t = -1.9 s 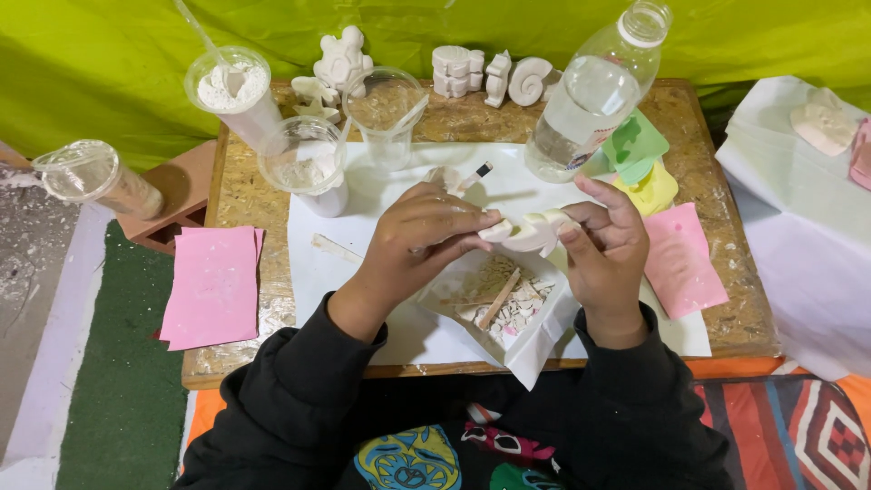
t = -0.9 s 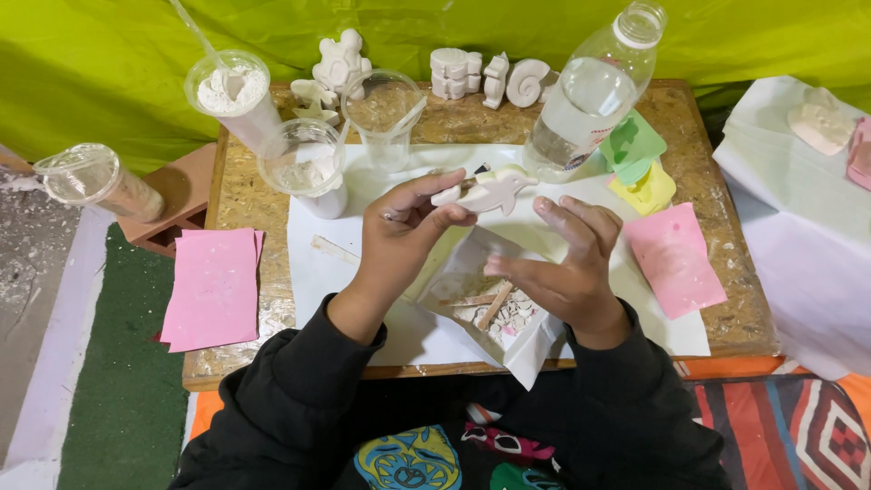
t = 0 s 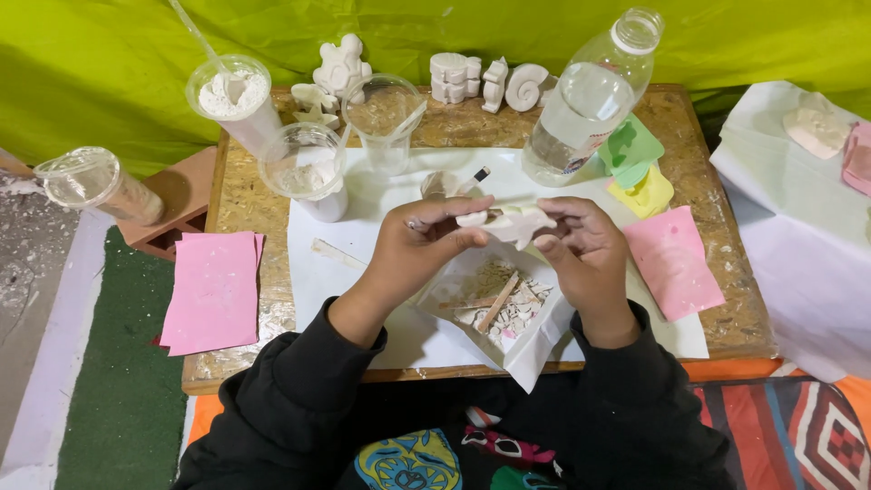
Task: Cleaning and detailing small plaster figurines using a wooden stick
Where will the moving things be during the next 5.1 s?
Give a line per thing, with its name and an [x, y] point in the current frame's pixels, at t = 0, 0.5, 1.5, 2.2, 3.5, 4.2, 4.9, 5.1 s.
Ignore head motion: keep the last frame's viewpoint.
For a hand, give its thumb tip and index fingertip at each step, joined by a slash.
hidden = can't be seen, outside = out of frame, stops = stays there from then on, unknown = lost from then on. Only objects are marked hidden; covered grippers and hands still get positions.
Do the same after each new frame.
plaster dolphin figurine: [510, 222] [528, 115] [460, 105] [458, 104] [452, 108] stops
left hand: [491, 234]/[484, 195] [486, 230]/[477, 188] [504, 294]/[508, 298] [509, 291]/[510, 295] [480, 306]/[476, 288] [490, 282]/[494, 273] [516, 283]/[521, 280] [514, 280]/[522, 276]
right hand: [545, 240]/[550, 203] [551, 122]/[561, 93] [465, 104]/[462, 88] [466, 103]/[464, 89] [546, 291]/[546, 291] [569, 274]/[566, 264] outside outside

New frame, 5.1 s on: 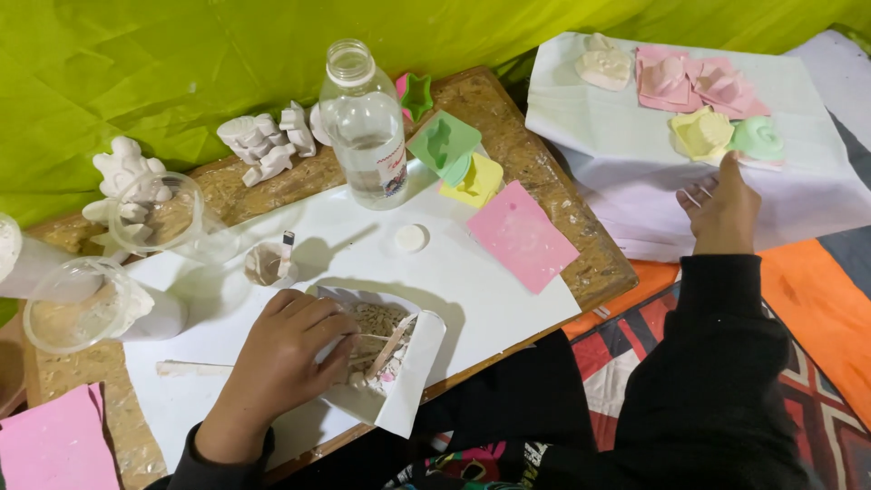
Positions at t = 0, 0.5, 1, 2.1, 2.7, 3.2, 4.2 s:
yellow silicone shell mold: [701, 133] [701, 133] [686, 138] [583, 148] [267, 324] [274, 329] [278, 311]
pale yellow paper card: [700, 155] [700, 155] [684, 158] [591, 171] [272, 296] [284, 294] [409, 289]
left hand: [350, 336]/[355, 329] [351, 336]/[350, 334] [348, 345]/[347, 341] [349, 343]/[341, 341] [229, 334]/[284, 271] [204, 306]/[302, 279] [230, 309]/[263, 280]
right hand: [734, 152]/[713, 172] [699, 173]/[699, 170] [699, 163]/[692, 164] [617, 173]/[632, 181] [327, 335]/[336, 337] [337, 339]/[350, 341] [404, 294]/[403, 268]

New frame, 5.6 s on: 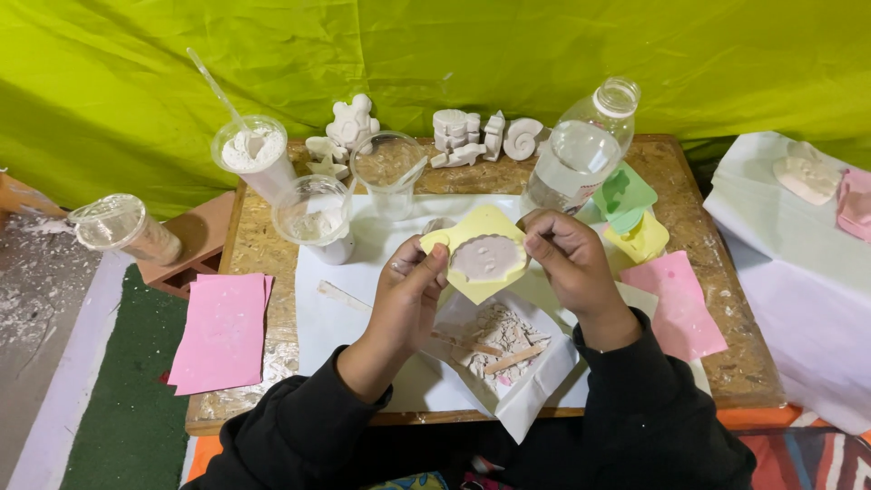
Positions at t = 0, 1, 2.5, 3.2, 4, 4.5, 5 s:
yellow silicone shell mold: [482, 253] [480, 255] [490, 254] [487, 252] [513, 220] [466, 254] [479, 263]
plaster scallop shell figurine: [487, 259] [486, 259] [495, 257] [493, 255] [508, 248] [488, 268] [467, 288]
left hand: [439, 246]/[444, 250] [435, 241]/[442, 250] [443, 249]/[442, 266] [439, 242]/[440, 256] [443, 249]/[464, 235] [418, 239]/[492, 246] [425, 238]/[491, 256]
right hand: [528, 235]/[533, 249] [528, 237]/[531, 250] [546, 228]/[543, 246] [543, 224]/[534, 245] [563, 231]/[560, 250] [462, 296]/[487, 293] [485, 301]/[505, 290]

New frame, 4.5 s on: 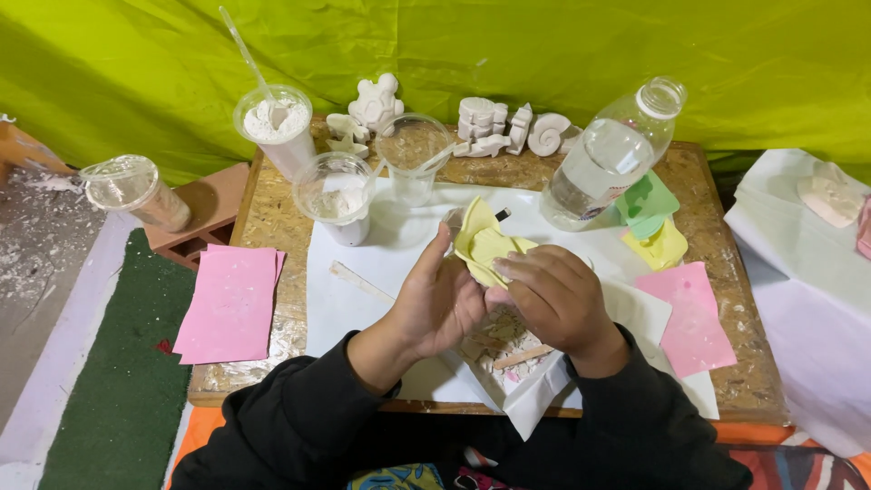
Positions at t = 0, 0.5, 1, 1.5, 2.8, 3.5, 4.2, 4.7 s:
yellow silicone shell mold: [490, 245] [502, 256] [518, 253] [531, 250] [547, 239] [565, 223] [564, 244] [557, 226]
plaster scallop shell figurine: [510, 261] [487, 280] [494, 284] [498, 287] [500, 287] [502, 288] [504, 293] [505, 296]
left hand: [441, 226]/[514, 240] [448, 225]/[510, 250] [463, 230]/[521, 248] [476, 239]/[524, 258] [482, 245]/[533, 258] [480, 247]/[534, 258] [483, 254]/[535, 255] [486, 258]/[532, 260]
right hand: [483, 287]/[509, 286] [507, 294]/[527, 284] [542, 292]/[543, 303] [592, 245]/[571, 260] [537, 293]/[570, 242] [579, 231]/[601, 227] [572, 256]/[593, 252] [573, 229]/[577, 207]

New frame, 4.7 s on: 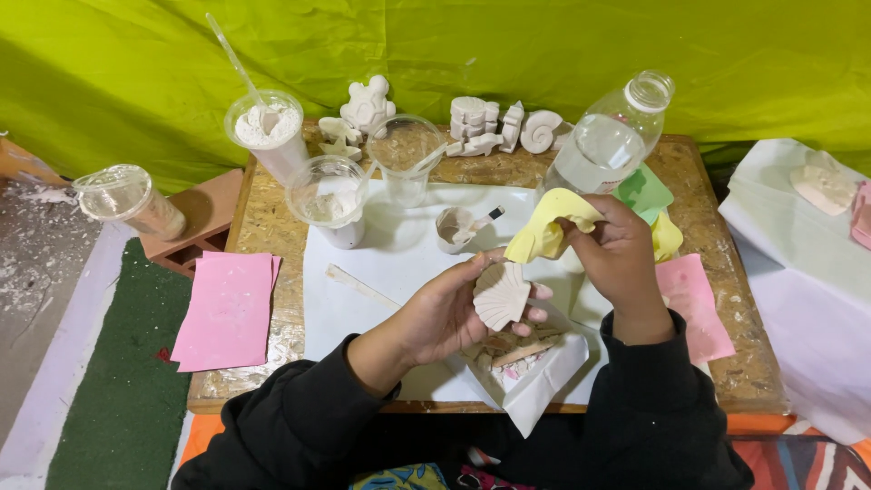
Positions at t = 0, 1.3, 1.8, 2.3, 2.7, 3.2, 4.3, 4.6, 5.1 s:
yellow silicone shell mold: [551, 223] [671, 257] [664, 263] [682, 278] stops
plaster scallop shell figurine: [501, 294] [496, 286] [489, 282] [483, 279] [483, 279] [467, 269] [463, 268] [471, 273] [475, 277]
wooden scraping stick: hidden hidden hidden hidden hidden [533, 303] [528, 282] [493, 304] [485, 299]
left hand: [481, 257]/[527, 258] [481, 256]/[514, 261] [472, 249]/[505, 249] [465, 243]/[495, 238] [461, 240]/[508, 251] [438, 230]/[489, 236] [442, 246]/[480, 227] [450, 252]/[486, 235] [455, 258]/[490, 240]
right hand: [567, 225]/[570, 203] [702, 256]/[693, 237] [681, 244]/[708, 244] [479, 326]/[507, 264] [492, 294]/[494, 282] [516, 311]/[527, 297] [546, 292]/[545, 281] [503, 314]/[508, 304] [507, 308]/[500, 305]

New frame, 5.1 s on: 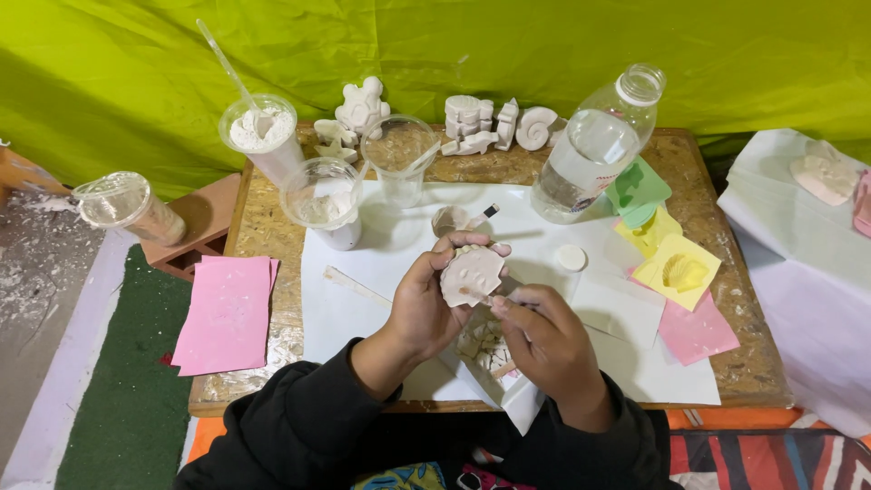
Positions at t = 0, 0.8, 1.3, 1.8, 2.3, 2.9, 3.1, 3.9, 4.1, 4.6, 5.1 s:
plaster scallop shell figurine: [471, 275] [472, 276] [473, 277] [477, 281] [474, 281] [478, 285] [479, 285] [481, 290] [484, 293] stops
wooden scraping stick: [480, 297] [486, 289] [487, 291] [497, 284] [494, 287] [501, 281] [499, 281] [507, 281] stops
left hand: [450, 256]/[485, 238] [453, 255]/[487, 238] [455, 255]/[487, 239] [460, 258]/[495, 246] [461, 257]/[491, 250] [467, 262]/[493, 252] [467, 263]/[495, 254] [472, 266]/[502, 260] stops
right hand: [502, 305]/[496, 303] [503, 300]/[508, 304] [503, 302]/[506, 307] [513, 295]/[519, 301] [513, 304]/[516, 300] [518, 296]/[521, 294] [518, 298]/[521, 295] [517, 291]/[517, 297] stops

